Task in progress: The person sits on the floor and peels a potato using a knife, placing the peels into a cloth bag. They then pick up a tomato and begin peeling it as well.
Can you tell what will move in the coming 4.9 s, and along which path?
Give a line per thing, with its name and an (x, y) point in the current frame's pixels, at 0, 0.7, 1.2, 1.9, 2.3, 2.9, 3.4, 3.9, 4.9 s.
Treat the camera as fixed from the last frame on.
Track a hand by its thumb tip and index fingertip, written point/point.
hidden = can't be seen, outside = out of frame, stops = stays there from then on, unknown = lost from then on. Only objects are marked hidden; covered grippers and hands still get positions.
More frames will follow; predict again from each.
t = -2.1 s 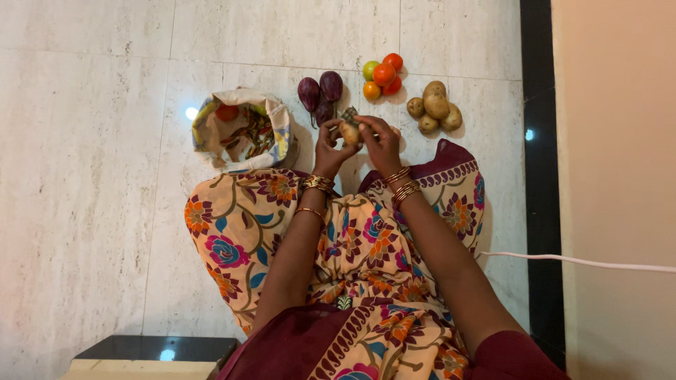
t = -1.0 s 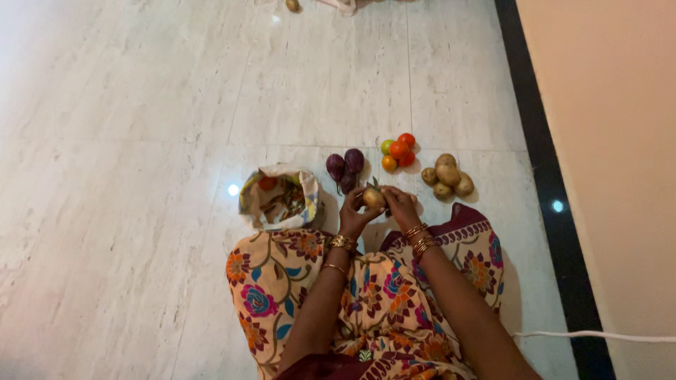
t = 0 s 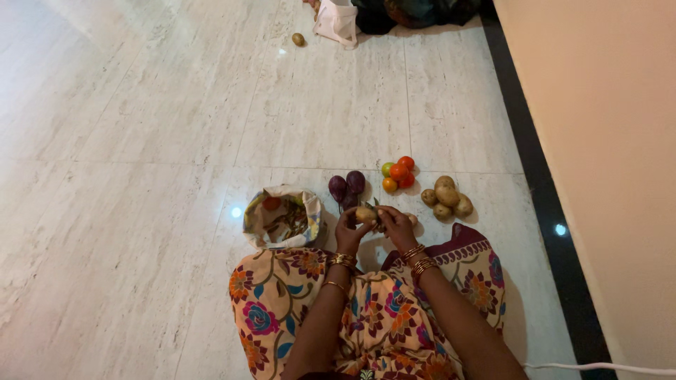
small peeling knife: (376, 212) (374, 206) (366, 211) (381, 208) (361, 209) (377, 207) (364, 206) (380, 206) (363, 208)
right hand: (380, 211)/(374, 207) (380, 209)/(377, 205) (372, 218)/(369, 208) (386, 207)/(380, 206) (366, 219)/(364, 209) (381, 203)/(375, 200) (368, 214)/(364, 205) (383, 206)/(377, 206) (368, 215)/(363, 205)

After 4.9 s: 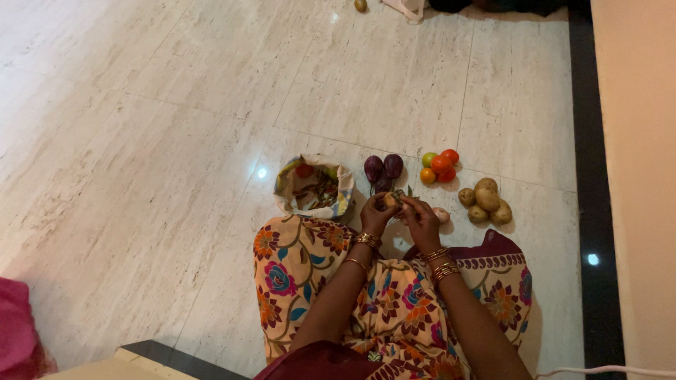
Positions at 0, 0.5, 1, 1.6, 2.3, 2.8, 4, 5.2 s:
small brown potato: (391, 199) (407, 207) (384, 196) (400, 202) (403, 202) (382, 192) (399, 207) (399, 209)
left hand: (398, 205)/(386, 194) (413, 217)/(402, 197) (389, 196)/(383, 192) (403, 208)/(393, 196) (408, 212)/(399, 194) (389, 197)/(374, 187) (408, 214)/(393, 197) (411, 222)/(393, 197)
right hand: (406, 208)/(402, 197) (419, 201)/(413, 195) (398, 211)/(397, 198) (415, 201)/(410, 197) (419, 198)/(413, 192) (399, 210)/(397, 198) (409, 204)/(405, 195) (414, 203)/(406, 198)

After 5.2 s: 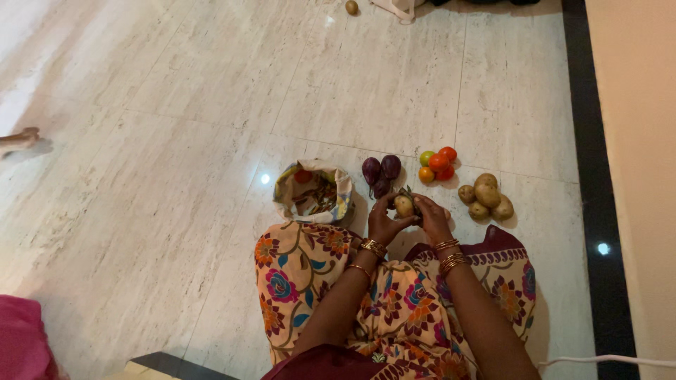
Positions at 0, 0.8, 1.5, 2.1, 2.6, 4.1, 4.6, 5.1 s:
small brown potato: (404, 206) (405, 205) (383, 198) (388, 197) (404, 205) (408, 213) (402, 209) (405, 215)
small peeling knife: (412, 196) (412, 197) (397, 199) (401, 202) (412, 195) (418, 200) (416, 203) (410, 204)
left hand: (416, 218)/(397, 193) (416, 217)/(399, 197) (391, 205)/(378, 195) (396, 200)/(385, 195) (411, 215)/(402, 199) (416, 223)/(404, 204) (411, 219)/(398, 203) (413, 225)/(399, 204)
right hand: (418, 199)/(410, 194) (417, 200)/(410, 195) (400, 214)/(396, 201) (404, 209)/(401, 198) (418, 202)/(413, 191) (423, 210)/(420, 200) (421, 212)/(418, 203) (415, 213)/(411, 206)

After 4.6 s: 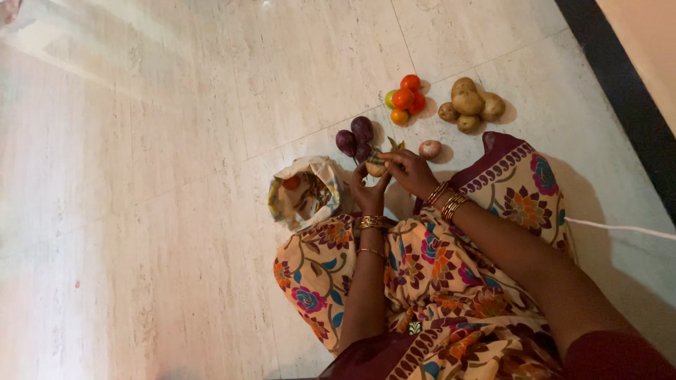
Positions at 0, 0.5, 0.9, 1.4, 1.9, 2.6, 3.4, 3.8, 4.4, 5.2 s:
small brown potato: (376, 167) (381, 171) (373, 170) (368, 169) (369, 168) (385, 172) (385, 172) (360, 167) (389, 174) (379, 167)
small peeling knife: (378, 158) (376, 161) (370, 164) (363, 166) (372, 161) (378, 157) (375, 157) (369, 161) (373, 159) (366, 162)
left hand: (388, 171)/(369, 163) (393, 177)/(370, 164) (385, 173)/(366, 165) (382, 176)/(366, 166) (380, 173)/(363, 164) (396, 183)/(377, 165) (394, 183)/(378, 163) (371, 173)/(353, 163) (401, 185)/(382, 165) (390, 174)/(373, 161)
right hand: (388, 165)/(381, 156) (384, 167)/(379, 162) (378, 169)/(374, 162) (373, 175)/(367, 164) (378, 164)/(373, 157) (386, 153)/(380, 154) (385, 158)/(381, 155) (377, 164)/(372, 159) (381, 159)/(375, 158) (372, 163)/(369, 157)

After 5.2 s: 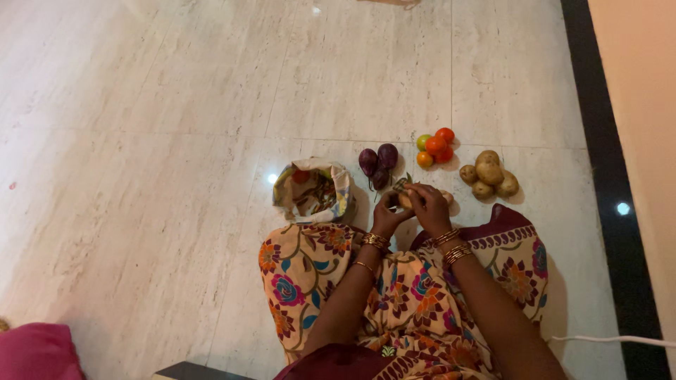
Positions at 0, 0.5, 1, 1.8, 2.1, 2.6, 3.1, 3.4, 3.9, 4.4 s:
small brown potato: (406, 199) (394, 183) (420, 197) (416, 195) (406, 188) (406, 191) (396, 187) (400, 189) (409, 189) (399, 186)
small peeling knife: (404, 189) (403, 182) (413, 182) (409, 184) (413, 180) (398, 185) (405, 185) (398, 183) (418, 181) (397, 181)
left hand: (414, 208)/(401, 192) (403, 190)/(389, 179) (426, 212)/(416, 189) (423, 208)/(413, 185) (416, 199)/(404, 184) (416, 200)/(407, 191) (403, 193)/(391, 184) (406, 194)/(395, 183) (416, 200)/(405, 183) (405, 194)/(394, 179)
right hand: (410, 192)/(407, 185) (407, 191)/(405, 180) (420, 182)/(417, 179) (417, 187)/(414, 180) (419, 184)/(416, 179) (406, 193)/(401, 183) (410, 193)/(407, 182) (404, 198)/(401, 186) (423, 182)/(420, 179) (403, 196)/(398, 182)

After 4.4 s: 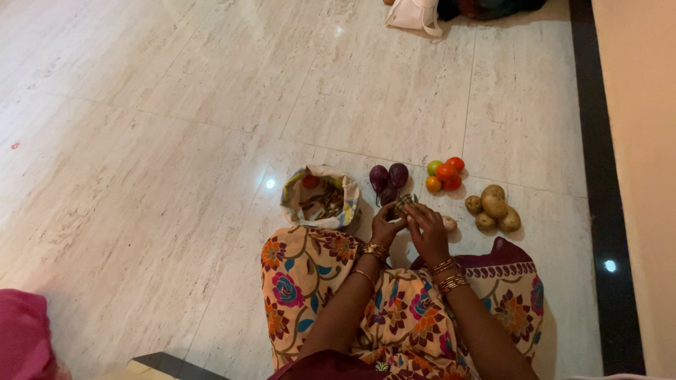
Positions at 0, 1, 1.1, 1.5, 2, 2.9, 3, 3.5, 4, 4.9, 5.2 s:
small brown potato: (402, 209) (399, 213) (413, 219) (411, 216) (400, 212) (398, 212) (405, 215) (411, 218) (400, 214) (393, 210) (415, 221)
left hand: (407, 218)/(398, 202) (413, 225)/(404, 209) (421, 232)/(412, 213) (420, 228)/(407, 209) (412, 222)/(400, 207) (407, 222)/(393, 207) (415, 227)/(404, 211) (421, 231)/(406, 207) (410, 224)/(395, 205) (403, 219)/(390, 204) (423, 235)/(411, 210)
right hand: (409, 218)/(407, 205) (410, 221)/(408, 208) (415, 217)/(413, 207) (422, 215)/(418, 207) (407, 221)/(406, 211) (406, 222)/(406, 209) (411, 219)/(411, 207) (420, 215)/(419, 206) (408, 222)/(407, 209) (404, 222)/(401, 209) (422, 212)/(418, 204)

